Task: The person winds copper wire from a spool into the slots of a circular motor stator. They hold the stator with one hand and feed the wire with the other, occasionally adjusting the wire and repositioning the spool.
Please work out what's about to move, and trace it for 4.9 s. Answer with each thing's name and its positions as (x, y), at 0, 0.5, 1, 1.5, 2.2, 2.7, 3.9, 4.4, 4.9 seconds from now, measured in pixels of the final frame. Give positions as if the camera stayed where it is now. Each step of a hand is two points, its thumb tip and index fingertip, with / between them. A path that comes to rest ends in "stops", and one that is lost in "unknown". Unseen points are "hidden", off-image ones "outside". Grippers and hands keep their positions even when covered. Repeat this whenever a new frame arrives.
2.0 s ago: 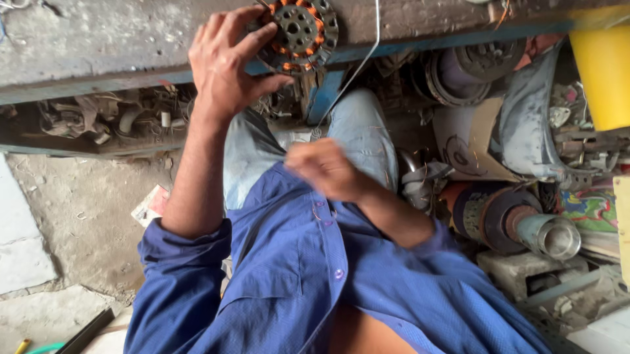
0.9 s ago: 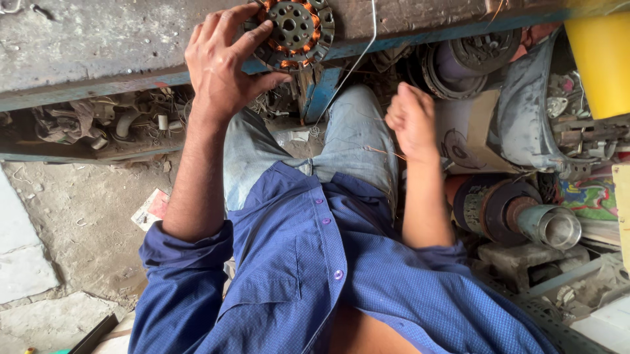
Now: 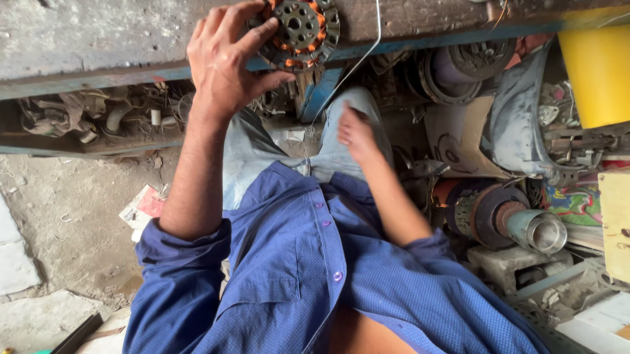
thin copper wire strand: (311, 106) (340, 82) hidden hidden (339, 69) (306, 97) (359, 81) (287, 115) hidden
left hand: (290, 83)/(271, 23) (288, 81)/(272, 24) (291, 83)/(272, 25) (294, 83)/(276, 23) (287, 81)/(271, 24) (290, 83)/(271, 24) (273, 72)/(267, 25) (275, 71)/(266, 25) (284, 74)/(271, 26)
right hand: (346, 104)/(351, 125) (377, 120)/(378, 139) (391, 97)/(419, 71) (335, 88)/(340, 59) (351, 82)/(345, 80) (307, 116)/(300, 105) (376, 95)/(367, 92) (302, 157)/(289, 152) (313, 131)/(312, 110)

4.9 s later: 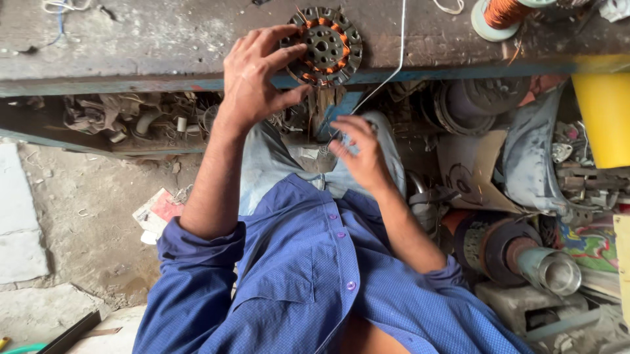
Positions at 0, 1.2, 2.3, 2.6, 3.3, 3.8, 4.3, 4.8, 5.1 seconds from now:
thin copper wire strand: hidden hidden hidden hidden (362, 97) (295, 142) (329, 124) (359, 108) (375, 100)
right hand: (332, 144)/(332, 123) (334, 120)/(333, 132) (374, 112)/(375, 128) (377, 128)/(381, 144) (378, 114)/(376, 131) (307, 157)/(316, 173) (307, 154)/(319, 160) (371, 135)/(366, 141) (394, 153)/(397, 170)

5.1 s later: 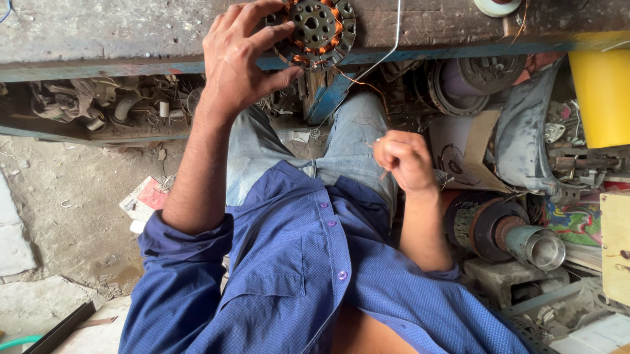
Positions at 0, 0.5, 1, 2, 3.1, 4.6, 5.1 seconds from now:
thin copper wire strand: (372, 88) (291, 135) (319, 132) (377, 126) hidden hidden hidden
right hand: (392, 145)/(394, 162) (288, 187)/(305, 185) (317, 163)/(321, 168) (424, 188)/(428, 196) (349, 143)/(355, 139) (297, 112)/(293, 108) (348, 110)/(346, 106)

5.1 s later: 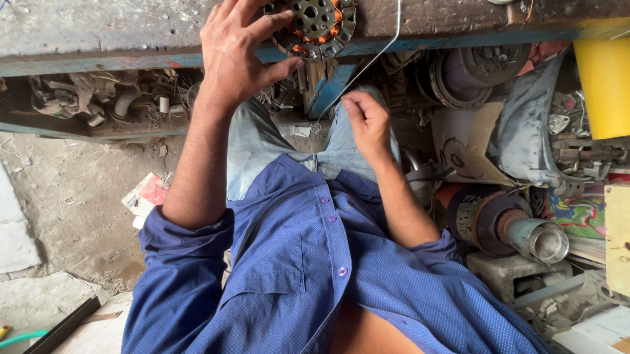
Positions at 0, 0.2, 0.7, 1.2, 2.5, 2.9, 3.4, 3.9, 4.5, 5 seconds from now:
thin copper wire strand: hidden (340, 76) hidden hidden (313, 93) hidden hidden hidden hidden hidden
left hand: (293, 67)/(285, 18) (293, 69)/(285, 18) (294, 68)/(285, 18) (296, 87)/(280, 43) (306, 85)/(312, 82) (288, 70)/(291, 90) (302, 98)/(296, 97) (325, 123)/(326, 118) outside outside/(181, 6)
right hand: (346, 102)/(345, 98) (363, 102)/(358, 104) (292, 135)/(286, 126) (288, 143)/(281, 132) (306, 156)/(296, 143) (305, 164)/(307, 139) (312, 154)/(319, 129) (313, 155)/(321, 136) (358, 130)/(360, 118) (528, 3)/(528, 3)

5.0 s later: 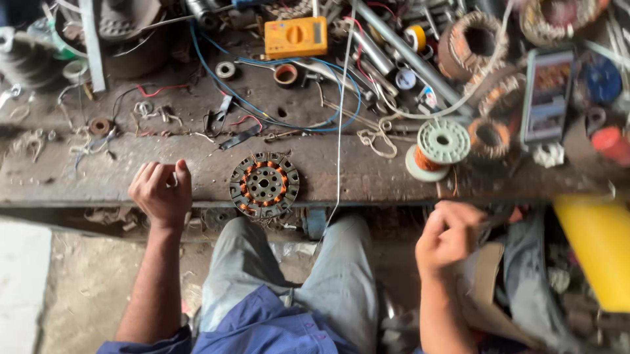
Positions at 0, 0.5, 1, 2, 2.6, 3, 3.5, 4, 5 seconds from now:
spool of copper wire: (436, 151) (436, 151) (428, 153) (362, 308) (409, 250) (371, 250) (336, 300) (347, 330) (349, 264)
left hand: (180, 158)/(175, 177) (185, 157)/(176, 174) (193, 161)/(183, 175) (322, 283)/(309, 276) (323, 337)/(311, 325) (308, 334)/(304, 324) (295, 319)/(284, 309) (297, 297)/(280, 289) (307, 327)/(302, 316)
right hand: (439, 211)/(440, 210) (424, 147)/(433, 132) (402, 166)/(441, 131) (373, 341)/(342, 285) (389, 292)/(417, 267) (349, 295)/(378, 263) (319, 334)/(315, 294) outside/(322, 325) (334, 300)/(344, 258)

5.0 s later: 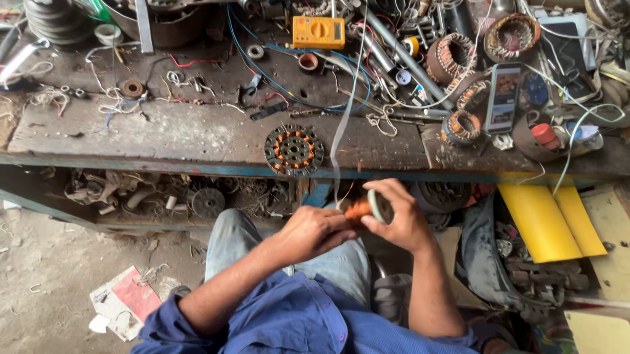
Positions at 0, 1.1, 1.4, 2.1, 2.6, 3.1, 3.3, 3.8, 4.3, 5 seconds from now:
spool of copper wire: (362, 209) (490, 174) (472, 173) (370, 246) (360, 257) (375, 259) (409, 195) (359, 210) (378, 205) (416, 203)
thin copper wire strand: hidden (385, 210) (378, 206) (358, 194) (364, 206) (369, 217) (371, 222) hidden hidden (360, 205)
left hand: (350, 239)/(342, 234) (349, 237)/(346, 249) (313, 234)/(303, 241) (333, 217)/(322, 216) (345, 223)/(333, 221) (342, 222)/(327, 223) (357, 243)/(345, 242) (346, 241)/(333, 239) (344, 244)/(347, 237) (322, 219)/(313, 227)
right hand: (367, 220)/(370, 187) (514, 185)/(478, 158) (465, 176)/(491, 164) (381, 247)/(368, 220) (370, 254)/(359, 225) (386, 251)/(372, 226) (411, 201)/(412, 179) (365, 218)/(372, 194) (399, 204)/(392, 190) (436, 192)/(403, 188)

